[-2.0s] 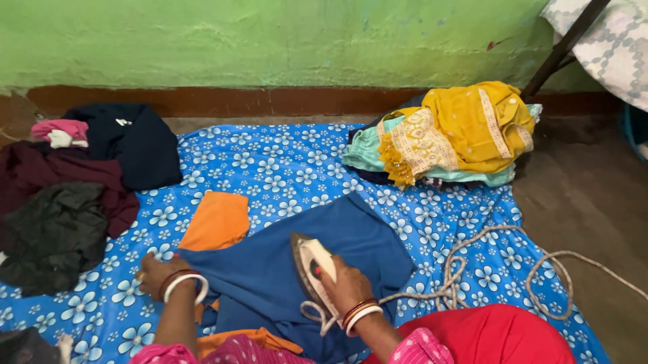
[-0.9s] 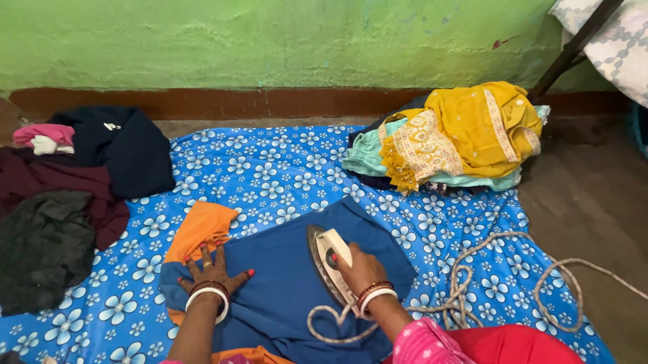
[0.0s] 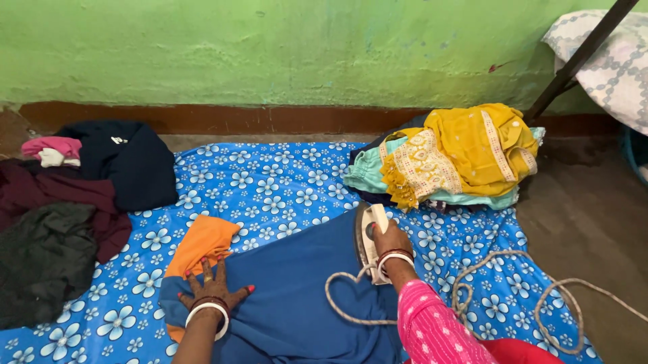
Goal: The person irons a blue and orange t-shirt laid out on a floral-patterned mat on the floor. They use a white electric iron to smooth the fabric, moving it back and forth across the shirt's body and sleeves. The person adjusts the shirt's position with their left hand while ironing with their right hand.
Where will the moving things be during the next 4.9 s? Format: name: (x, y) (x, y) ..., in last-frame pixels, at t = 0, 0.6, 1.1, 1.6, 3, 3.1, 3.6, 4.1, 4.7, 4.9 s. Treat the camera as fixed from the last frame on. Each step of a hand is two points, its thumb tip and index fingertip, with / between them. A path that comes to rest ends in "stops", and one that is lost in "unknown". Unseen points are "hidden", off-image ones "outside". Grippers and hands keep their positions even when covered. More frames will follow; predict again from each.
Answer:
white electric iron: (373, 236) (381, 279) (365, 231) (343, 281) (367, 273) (376, 289) (373, 238) (390, 283) (375, 237) (359, 259)
left hand: (253, 289)/(220, 258) (275, 311)/(253, 270) (269, 320)/(248, 274) (264, 326)/(230, 279) (260, 321)/(225, 276) (259, 319)/(224, 275) (262, 325)/(228, 281) (263, 315)/(229, 273) stops
right hand: (375, 226)/(389, 227) (385, 269)/(399, 270) (365, 222)/(377, 222) (346, 278)/(359, 277) (370, 266)/(384, 266) (377, 276)/(392, 276) (374, 227)/(387, 226) (393, 274)/(407, 275) (376, 229)/(387, 227) (361, 253)/(374, 250)

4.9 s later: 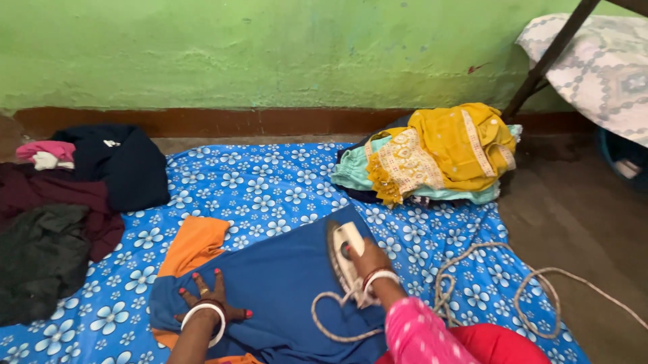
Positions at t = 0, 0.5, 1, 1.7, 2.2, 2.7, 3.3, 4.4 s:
white electric iron: (346, 255) (307, 244) (298, 294) (308, 296) (323, 283) (346, 265) (350, 253) (272, 271)
blue and orange t-shirt: (276, 294) (276, 294) (276, 294) (281, 294) (185, 259) (189, 262) (191, 267) (186, 271)
left hand: (252, 315)/(217, 273) (250, 316)/(215, 273) (250, 317)/(214, 273) (192, 256)/(193, 258) (151, 258)/(140, 231) (240, 313)/(242, 299) (301, 277)/(283, 271) (220, 341)/(208, 298)
right hand: (347, 248)/(361, 246) (308, 236)/(320, 234) (301, 291)/(314, 286) (310, 291)/(320, 293) (327, 278)/(333, 276) (350, 258)/(356, 261) (355, 248)/(358, 253) (273, 265)/(278, 249)

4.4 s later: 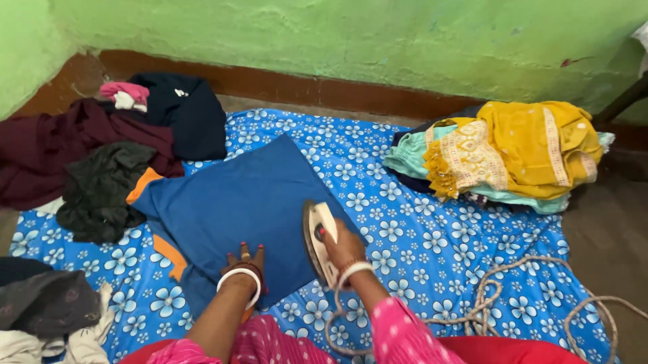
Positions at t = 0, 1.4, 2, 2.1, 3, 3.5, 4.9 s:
white electric iron: (322, 238) (331, 224) (327, 227) (319, 209) (296, 229) (265, 178) (299, 176)
left hand: (267, 291)/(260, 251) (272, 296)/(249, 245) stops
right hand: (325, 232)/(330, 219) (336, 218)/(341, 209) (330, 220)/(334, 215) (321, 202)/(326, 198) (302, 228)/(308, 205) (270, 169)/(273, 153) (301, 167)/(307, 152)

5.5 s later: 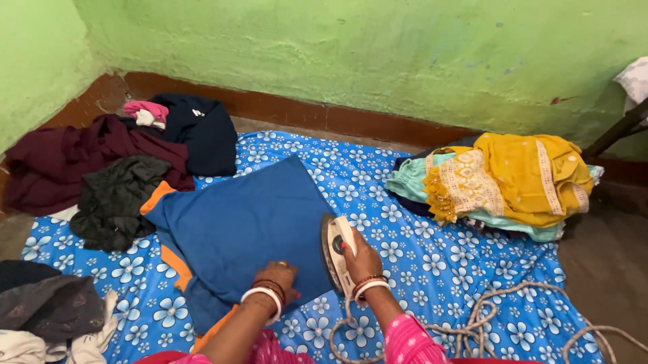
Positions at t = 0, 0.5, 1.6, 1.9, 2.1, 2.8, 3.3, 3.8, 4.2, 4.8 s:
white electric iron: (339, 250) (340, 244) (388, 264) (380, 279) (362, 285) (330, 218) (329, 255) (309, 264) (285, 230) (345, 278)
blue and orange t-shirt: (248, 240) (244, 242) (269, 269) (264, 267) stops
left hand: (296, 299)/(292, 268) (298, 292)/(305, 287) (350, 361)/(355, 347) (321, 331)/(322, 314) (301, 316)/(294, 276) (276, 305)/(268, 269) (282, 298)/(274, 268) (283, 300)/(273, 270) (280, 295)/(273, 271) (281, 307)/(273, 270)
right hand: (345, 245)/(351, 225) (348, 237)/(352, 224) (399, 257)/(402, 241) (386, 271)/(392, 255) (368, 283)/(373, 266) (332, 211)/(342, 199) (335, 252)/(340, 233) (316, 257)/(320, 239) (289, 222)/(293, 206) (352, 273)/(361, 255)

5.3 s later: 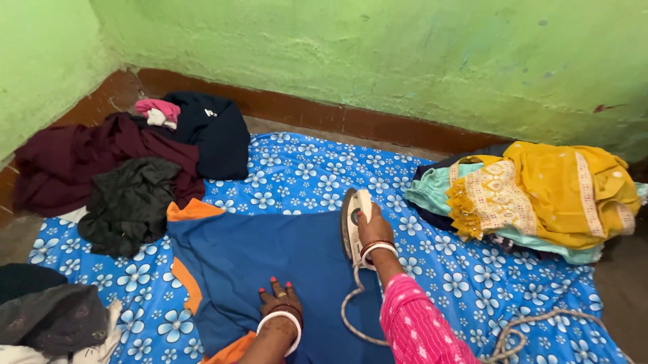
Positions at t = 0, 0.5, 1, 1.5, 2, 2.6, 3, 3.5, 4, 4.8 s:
white electric iron: (357, 222) (373, 289) (369, 280) (358, 239) (356, 274) (338, 252) (329, 254) (348, 293) (296, 233) (365, 291)
left hand: (292, 322)/(284, 283) (300, 336)/(292, 283) (298, 337)/(288, 286) (291, 312)/(286, 285) (293, 323)/(288, 282) (293, 313)/(288, 284) (293, 309)/(288, 282) (293, 308)/(290, 282) (290, 305)/(286, 283) (297, 318)/(290, 278)
right hand: (360, 214)/(371, 202) (379, 284)/(391, 267) (376, 275)/(387, 258) (362, 233)/(372, 219) (364, 270)/(372, 252) (344, 246)/(350, 230) (334, 248)/(338, 231) (353, 288)/(359, 266) (299, 227)/(304, 212) (373, 287)/(379, 270)

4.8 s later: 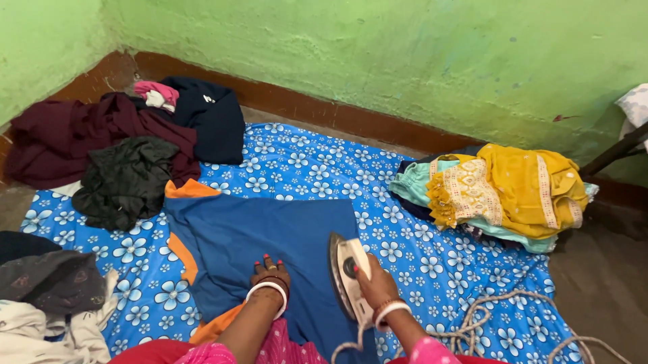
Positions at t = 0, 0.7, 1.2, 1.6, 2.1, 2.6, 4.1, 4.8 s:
white electric iron: (349, 273) (347, 212) (356, 289) (351, 260) (345, 211) (348, 260) (345, 227) (350, 250)
left hand: (284, 298)/(278, 261) (277, 285)/(276, 262) (286, 304)/(280, 258) (285, 301)/(280, 258) (279, 287)/(276, 261) (285, 301)/(280, 258) (282, 289)/(277, 259) (283, 282)/(281, 257)
right hand: (357, 270)/(363, 255) (351, 204)/(360, 200) (363, 286)/(372, 272) (357, 255)/(366, 244) (348, 203)/(358, 198) (354, 254)/(362, 244) (350, 222)/(359, 197) (355, 246)/(365, 219)

